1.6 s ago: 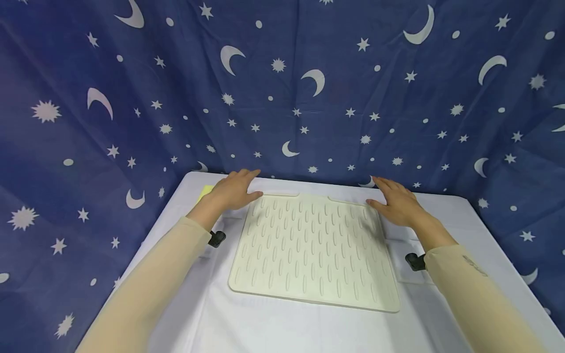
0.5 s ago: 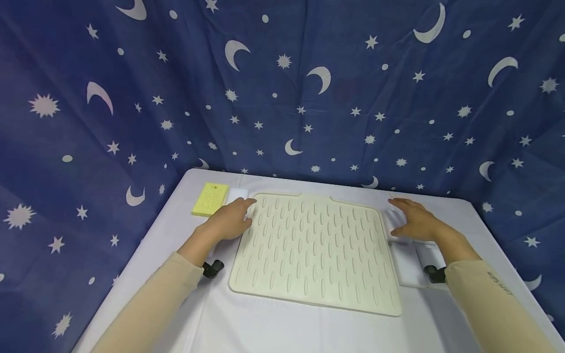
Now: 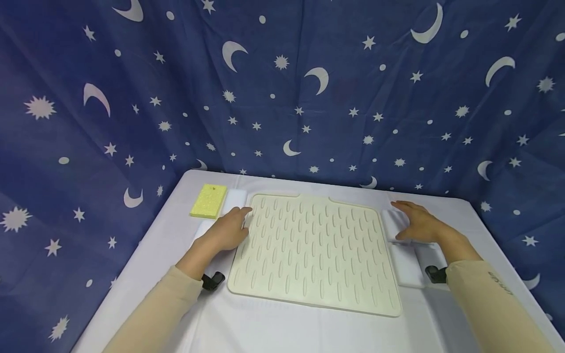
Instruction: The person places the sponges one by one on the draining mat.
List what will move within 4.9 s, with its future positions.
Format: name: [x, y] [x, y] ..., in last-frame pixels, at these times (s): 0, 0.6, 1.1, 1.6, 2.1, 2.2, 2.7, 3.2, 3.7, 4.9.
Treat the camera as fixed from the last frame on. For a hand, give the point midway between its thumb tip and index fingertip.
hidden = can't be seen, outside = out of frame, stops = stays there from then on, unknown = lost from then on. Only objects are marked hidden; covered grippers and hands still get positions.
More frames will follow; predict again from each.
white rectangular sponge: [394, 225] [394, 225] [394, 225] [394, 225] [394, 225] [394, 225] [395, 222] [391, 220] [382, 220] [365, 220]
right hand: [392, 220] [390, 223] [391, 225] [390, 226] [392, 225] [392, 225] [391, 223] [387, 221] [377, 219] [361, 220]

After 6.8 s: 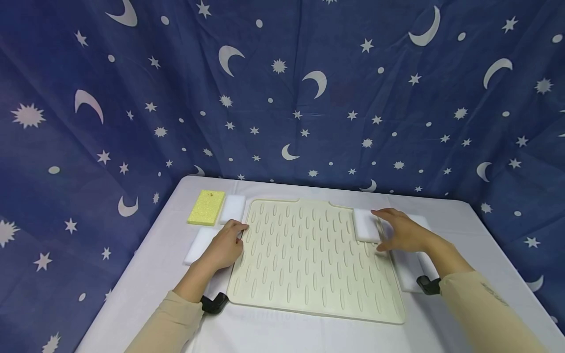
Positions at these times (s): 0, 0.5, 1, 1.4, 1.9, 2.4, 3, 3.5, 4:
right hand: [372, 230] [381, 237] [387, 247] [393, 253] [397, 263] [397, 269] [398, 270] [398, 268] [397, 265]

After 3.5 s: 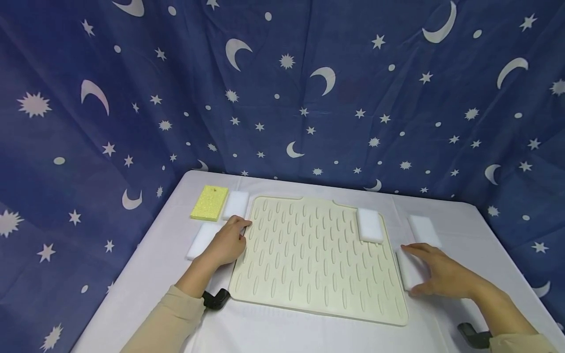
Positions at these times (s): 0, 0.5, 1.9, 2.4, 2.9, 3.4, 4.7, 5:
white rectangular sponge: [413, 269] [411, 266] [401, 265] [395, 265] [387, 265] [383, 268] stops
right hand: [402, 269] [402, 266] [392, 264] [386, 264] [379, 265] [374, 266] stops

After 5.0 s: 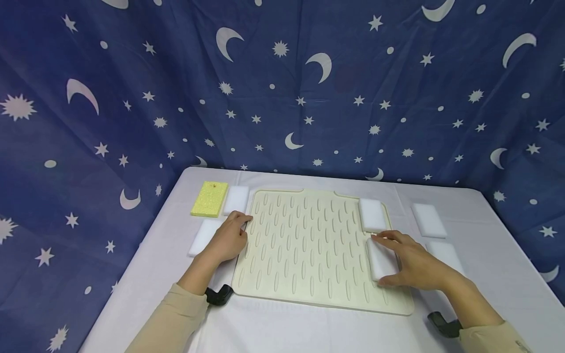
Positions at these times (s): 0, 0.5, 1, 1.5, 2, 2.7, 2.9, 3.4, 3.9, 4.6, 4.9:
white rectangular sponge: [446, 258] [446, 258] [446, 258] [446, 258] [446, 258] [446, 258] [446, 258] [446, 258] [446, 258] [437, 265] [437, 265]
right hand: [373, 259] [380, 258] [390, 257] [403, 256] [414, 256] [431, 259] [433, 260] stops

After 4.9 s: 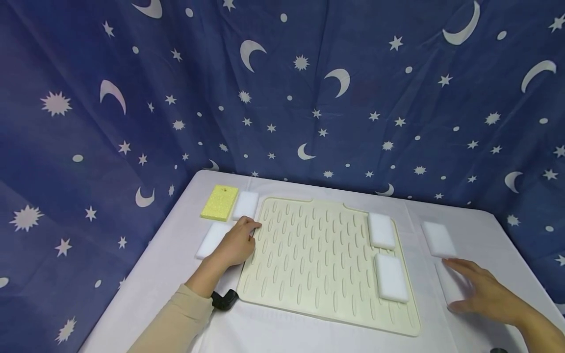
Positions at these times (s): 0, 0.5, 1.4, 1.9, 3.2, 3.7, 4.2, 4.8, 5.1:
white rectangular sponge: [455, 283] [453, 281] [441, 270] [430, 259] [396, 233] [385, 228] [374, 223] [365, 223] [361, 224]
right hand: [445, 282] [441, 278] [427, 269] [418, 260] [384, 231] [373, 225] [362, 222] [354, 220] [351, 220]

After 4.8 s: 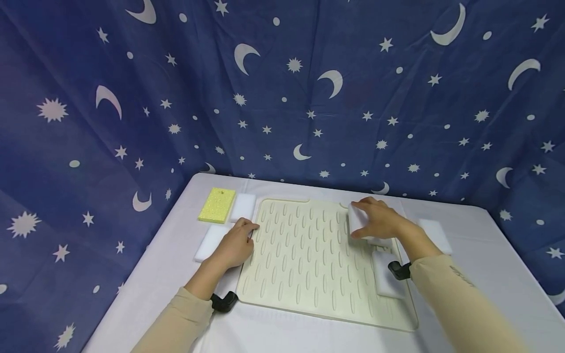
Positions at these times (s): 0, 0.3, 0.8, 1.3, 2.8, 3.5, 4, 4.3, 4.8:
right hand: [350, 219] [347, 219] [343, 220] [341, 223] [349, 218] [368, 214] [386, 215] [394, 216] [407, 223]

